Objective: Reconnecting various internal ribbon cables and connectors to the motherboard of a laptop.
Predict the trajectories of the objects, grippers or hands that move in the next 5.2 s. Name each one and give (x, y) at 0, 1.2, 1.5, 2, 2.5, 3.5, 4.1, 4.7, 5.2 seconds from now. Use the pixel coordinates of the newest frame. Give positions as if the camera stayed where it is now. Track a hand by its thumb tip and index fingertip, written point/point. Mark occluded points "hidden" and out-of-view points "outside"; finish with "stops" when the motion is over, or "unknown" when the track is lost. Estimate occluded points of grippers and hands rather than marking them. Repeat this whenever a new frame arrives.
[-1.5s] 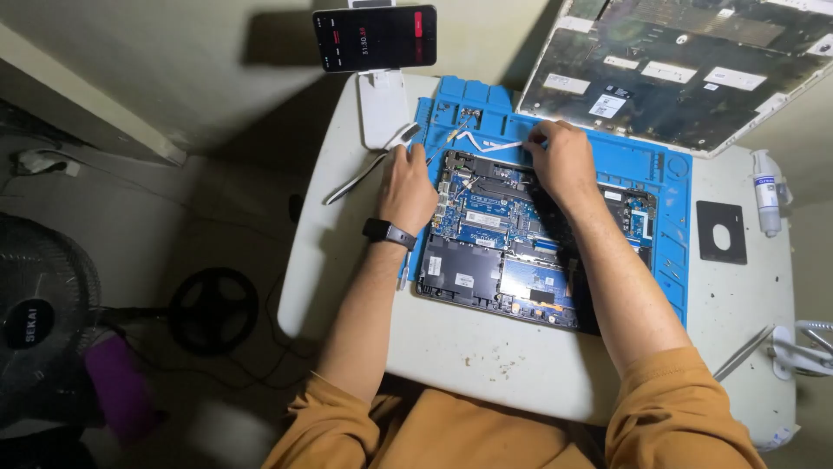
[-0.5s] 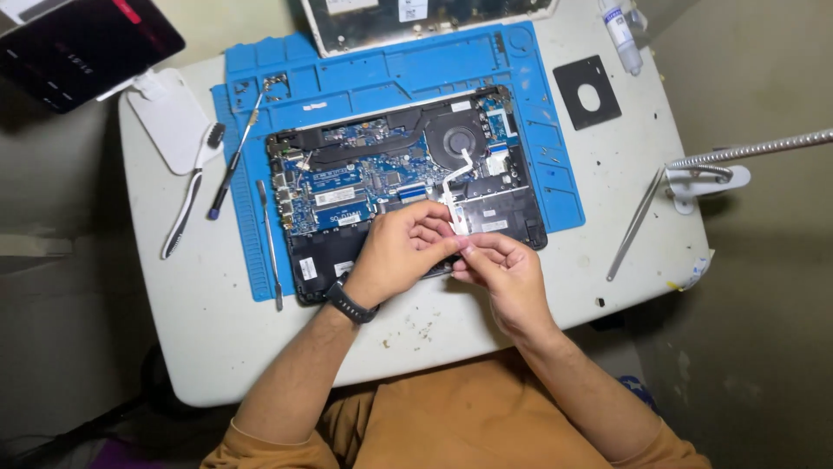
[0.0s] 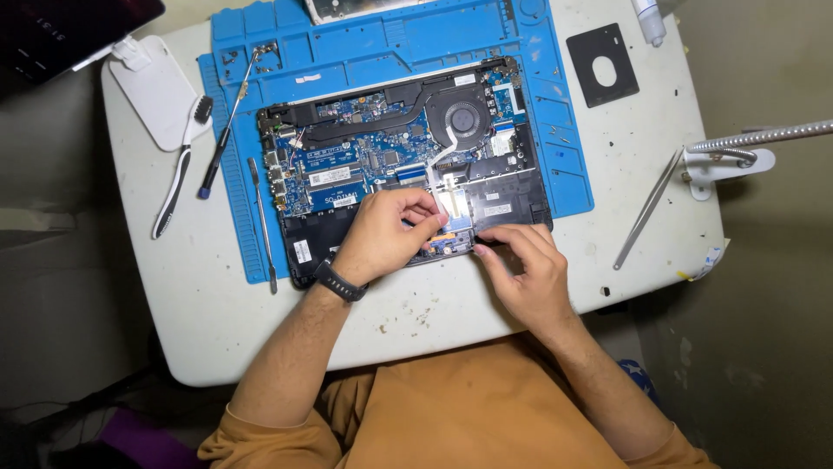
long white ribbon cable: (433, 179) (443, 197) (442, 197) (442, 196) (441, 195) (441, 196) (442, 198) (450, 196) (453, 188)
left hand: (441, 220)/(442, 216) (436, 234)/(440, 231) (437, 235)/(443, 231) (438, 237)/(443, 233) (439, 239)/(444, 237) (437, 236)/(438, 241) (415, 191)/(413, 173) (460, 189)/(465, 166) (460, 184)/(467, 166)
right hand: (475, 243)/(478, 233) (460, 253)/(460, 252) (461, 253)/(460, 253) (460, 254)/(459, 254) (460, 254)/(456, 255) (460, 258)/(452, 253) (463, 262)/(459, 253) (466, 263)/(456, 252) (502, 200)/(502, 187)

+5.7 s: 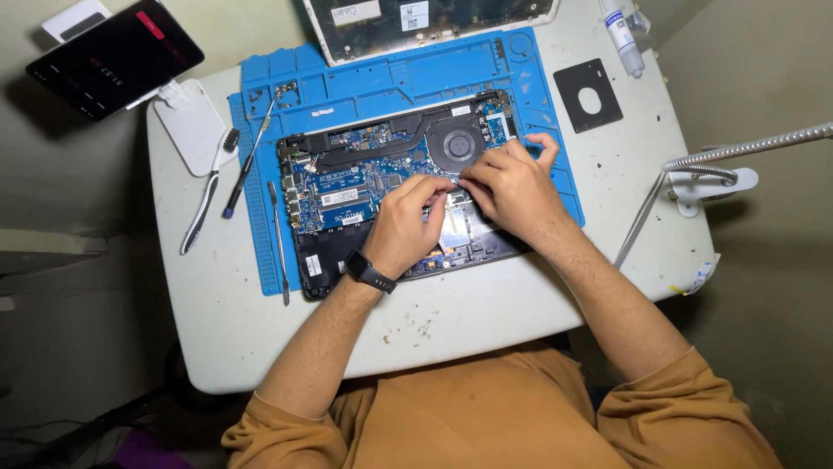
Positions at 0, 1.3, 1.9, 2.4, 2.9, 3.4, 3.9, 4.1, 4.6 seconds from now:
long white ribbon cable: (454, 198) (463, 199) (458, 206) (439, 209) (440, 208) (442, 208) (448, 210) (446, 214) (441, 217)
left hand: (442, 195)/(453, 186) (458, 197)/(460, 196) (457, 193)/(455, 189) (436, 178)/(432, 177) (438, 177)/(432, 178) (443, 179)/(438, 174) (432, 191)/(453, 176) (437, 190)/(455, 183) (433, 182)/(457, 175)
right hand: (468, 179)/(469, 176) (481, 175)/(481, 171) (470, 183)/(471, 187) (469, 183)/(470, 187) (469, 184)/(470, 186) (467, 183)/(470, 182) (472, 184)/(470, 183) (472, 185)/(470, 184) (549, 170)/(540, 155)

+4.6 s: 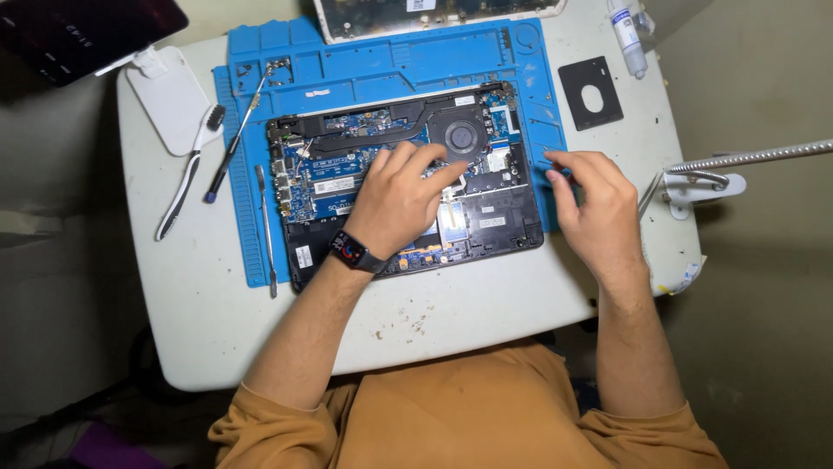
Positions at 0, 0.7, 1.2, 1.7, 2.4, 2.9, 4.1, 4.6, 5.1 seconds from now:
short white ribbon cable: (316, 92) (316, 92) (316, 92) (318, 99) (322, 86) (348, 192) (404, 244) (410, 247) (413, 252)
left hand: (435, 176)/(460, 170) (377, 145)/(389, 135) (212, 107)/(216, 97) (308, 94)/(297, 119) (317, 92)/(324, 86) (344, 190)/(346, 175) (401, 242)/(408, 236) (408, 248)/(414, 244) (411, 253)/(417, 249)
right hand: (555, 170)/(546, 154) (553, 176)/(554, 171) (552, 177)/(556, 182) (554, 206)/(547, 220) (457, 262)/(457, 260) (425, 280)/(427, 281) (433, 286)/(431, 286) stops

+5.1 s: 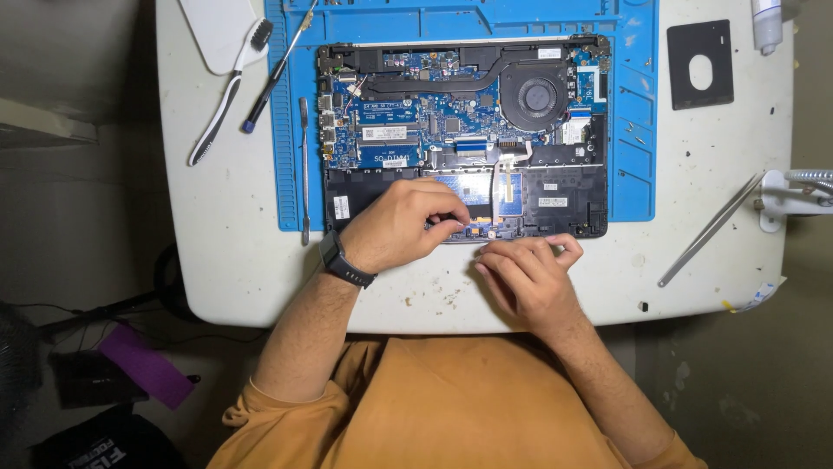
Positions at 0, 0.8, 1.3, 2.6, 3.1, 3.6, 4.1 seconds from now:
left hand: (461, 224)/(469, 222) (452, 205)/(462, 203) (441, 192)/(452, 182) (473, 241)/(479, 240) (451, 219)/(456, 221) (450, 225)/(455, 222) (459, 223)/(461, 216)
right hand: (483, 263)/(482, 260) (472, 247)/(477, 251) (480, 248)/(482, 252) (488, 243)/(474, 241) (482, 218)/(471, 202) (468, 217)/(462, 204) (471, 217)/(467, 183)

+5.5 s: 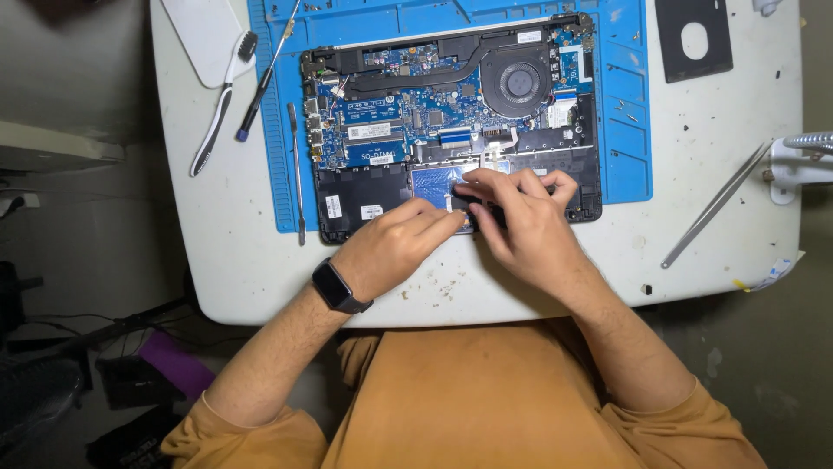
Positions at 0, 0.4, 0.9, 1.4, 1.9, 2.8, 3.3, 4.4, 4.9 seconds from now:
left hand: (444, 227)/(468, 214) (447, 229)/(466, 220) (444, 236)/(461, 227) (436, 221)/(446, 216) (435, 221)/(445, 219) (437, 217)/(447, 217) (436, 220)/(445, 221) (446, 217)/(443, 211) (433, 201)/(443, 193)
right hand: (476, 207)/(466, 176) (470, 207)/(459, 174) (467, 209)/(457, 176) (464, 214)/(457, 174) (464, 214)/(456, 175) (463, 215)/(455, 177) (463, 216)/(454, 176) (462, 222)/(457, 183) (470, 240)/(463, 229)

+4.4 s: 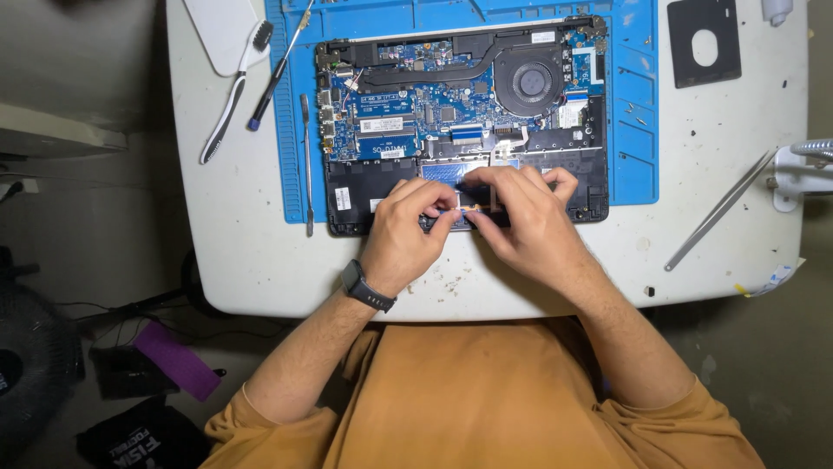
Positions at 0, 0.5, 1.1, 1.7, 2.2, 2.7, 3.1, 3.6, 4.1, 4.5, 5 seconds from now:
left hand: (457, 212)/(455, 206) (446, 195)/(455, 187) (440, 205)/(457, 196) (434, 202)/(454, 194) (453, 203)/(447, 205) (455, 210)/(442, 215) (455, 201)/(448, 205) (456, 191)/(446, 200) (457, 196)/(447, 202) (427, 205)/(442, 203) (430, 205)/(452, 198)
right hand: (473, 218)/(469, 179) (480, 236)/(473, 225) (471, 237)/(469, 223) (478, 188)/(478, 182) (473, 190)/(472, 183) (464, 193)/(465, 187) (475, 176)/(474, 168) (477, 202)/(472, 210) (468, 208)/(470, 215) (477, 210)/(467, 206) (483, 216)/(470, 208)

